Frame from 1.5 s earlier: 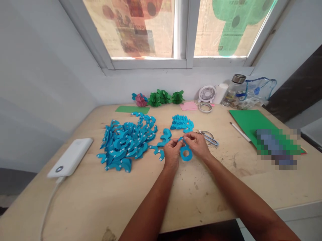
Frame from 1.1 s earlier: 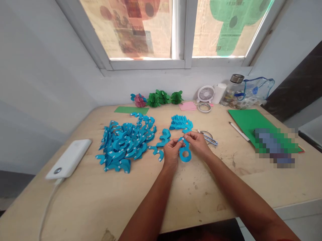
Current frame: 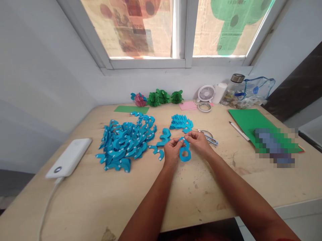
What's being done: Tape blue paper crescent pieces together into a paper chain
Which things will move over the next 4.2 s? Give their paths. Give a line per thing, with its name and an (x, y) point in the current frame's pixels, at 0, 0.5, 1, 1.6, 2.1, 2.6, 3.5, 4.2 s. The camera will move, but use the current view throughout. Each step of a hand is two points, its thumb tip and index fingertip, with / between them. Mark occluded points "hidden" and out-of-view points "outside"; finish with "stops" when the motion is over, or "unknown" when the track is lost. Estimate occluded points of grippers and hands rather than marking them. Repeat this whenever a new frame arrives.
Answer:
small utility knife: (210, 140) (210, 140) (210, 140) (201, 134) (200, 134) (200, 131) (202, 130) (200, 133)
left hand: (184, 140)/(183, 141) (188, 142)/(186, 141) (190, 143)/(187, 145) (189, 143)/(185, 144) (189, 144)/(186, 145) (187, 143)/(184, 143) stops
right hand: (185, 137)/(186, 140) (186, 136)/(187, 138) (186, 135)/(188, 139) (203, 130)/(201, 131) (201, 129)/(200, 131) (203, 129)/(202, 130) (205, 127)/(204, 128) (204, 124)/(202, 125)

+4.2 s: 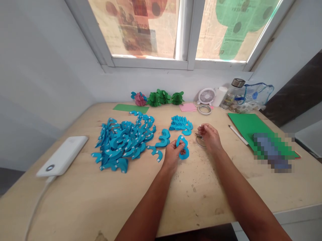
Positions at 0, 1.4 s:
small utility knife: (200, 136) (211, 142)
right hand: (204, 127)/(202, 128) (187, 141)/(187, 143)

